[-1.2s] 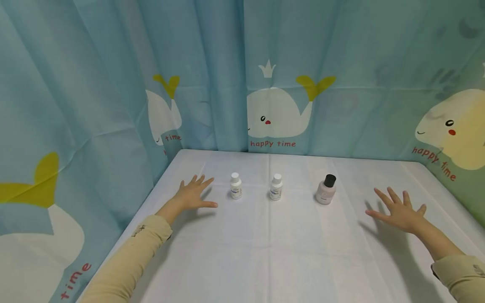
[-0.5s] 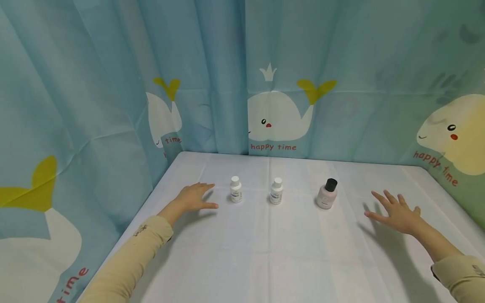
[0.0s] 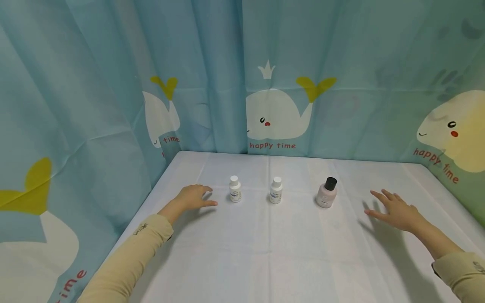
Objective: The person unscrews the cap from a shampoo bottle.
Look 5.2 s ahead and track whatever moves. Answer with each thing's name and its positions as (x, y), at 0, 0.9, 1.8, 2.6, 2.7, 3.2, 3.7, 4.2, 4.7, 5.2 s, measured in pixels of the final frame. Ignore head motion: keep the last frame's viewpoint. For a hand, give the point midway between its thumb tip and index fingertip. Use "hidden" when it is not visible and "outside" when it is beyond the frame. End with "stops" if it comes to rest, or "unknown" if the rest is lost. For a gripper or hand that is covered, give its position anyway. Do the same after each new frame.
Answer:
left hand: (213, 198) (210, 197) (213, 194) (216, 190) (216, 189) (220, 186) (222, 182) (226, 180) (230, 177) (234, 177)
right hand: (370, 203) (372, 203) (364, 205) (347, 211) (345, 211) (324, 211) (302, 208) (286, 209) (270, 208) (261, 206)

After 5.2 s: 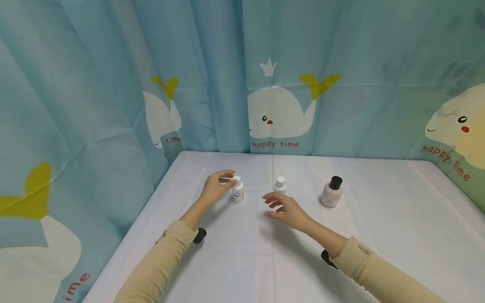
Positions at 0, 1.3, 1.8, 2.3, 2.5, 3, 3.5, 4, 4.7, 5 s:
small white shampoo bottle: (238, 193) (238, 193) (238, 193) (239, 193) (239, 194) (239, 194) (240, 195) (250, 196) (275, 198) (284, 201)
white bottle cap: (237, 179) (237, 179) (237, 179) (237, 180) (238, 180) (238, 181) (238, 180) (248, 181) (269, 180) (275, 184)
left hand: (236, 177) (238, 179) (238, 180) (238, 180) (240, 180) (239, 182) (240, 182) (249, 182) (271, 182) (277, 187)
right hand: (264, 207) (242, 189) (240, 191) (238, 193) (239, 193) (239, 195) (240, 196) (250, 197) (274, 198) (281, 200)

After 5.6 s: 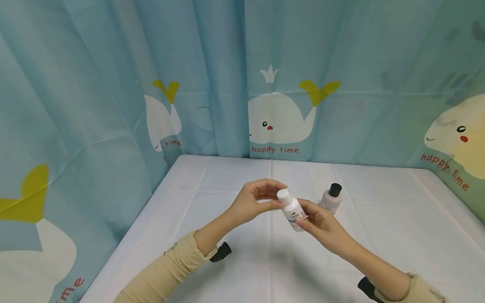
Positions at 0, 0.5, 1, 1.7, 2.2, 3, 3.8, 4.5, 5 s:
small white shampoo bottle: (294, 214) (295, 215) (298, 200) (296, 193) stops
white bottle cap: (284, 196) (285, 196) (285, 183) (282, 176) (282, 176) (287, 176) (284, 176) stops
left hand: (285, 198) (290, 198) (290, 183) (289, 177) (290, 173) (287, 174) (284, 176) (283, 176) (289, 169)
right hand: (292, 212) (293, 212) (296, 198) (293, 191) stops

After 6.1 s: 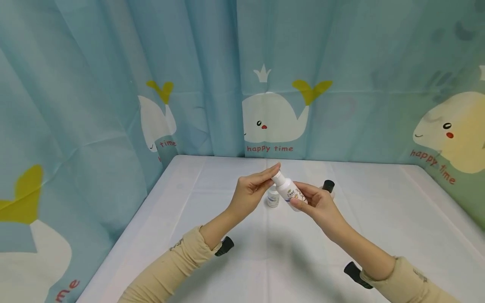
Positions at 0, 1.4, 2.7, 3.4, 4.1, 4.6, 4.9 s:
left hand: (276, 178) (274, 186) (274, 179) (269, 183) (266, 164) (274, 176) (274, 176)

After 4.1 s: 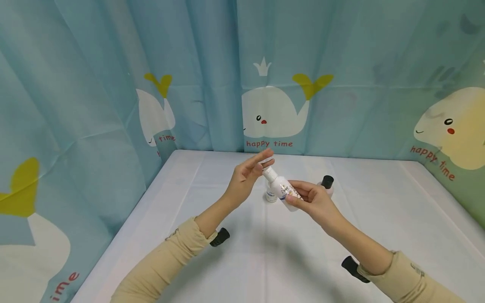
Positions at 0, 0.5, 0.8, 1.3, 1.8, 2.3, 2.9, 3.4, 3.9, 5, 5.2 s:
left hand: (266, 159) (273, 171) (273, 171) (270, 175) (269, 162) (270, 168) (271, 171) (269, 175) (265, 169) (263, 180) (265, 178)

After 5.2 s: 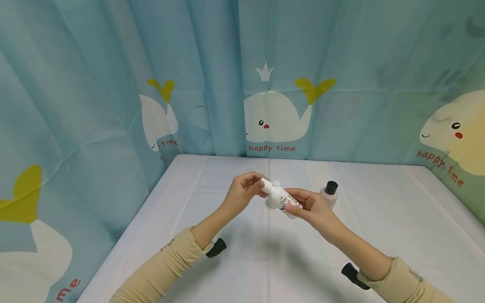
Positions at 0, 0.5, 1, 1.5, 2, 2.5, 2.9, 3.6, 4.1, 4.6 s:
white bottle cap: (267, 185) (266, 185) (265, 185) (266, 184) (266, 185) (266, 185) (264, 185) (265, 193) (264, 203) (257, 203)
left hand: (266, 183) (266, 184) (264, 184) (263, 179) (265, 184) (265, 184) (264, 185) (267, 196) (268, 204) (261, 207)

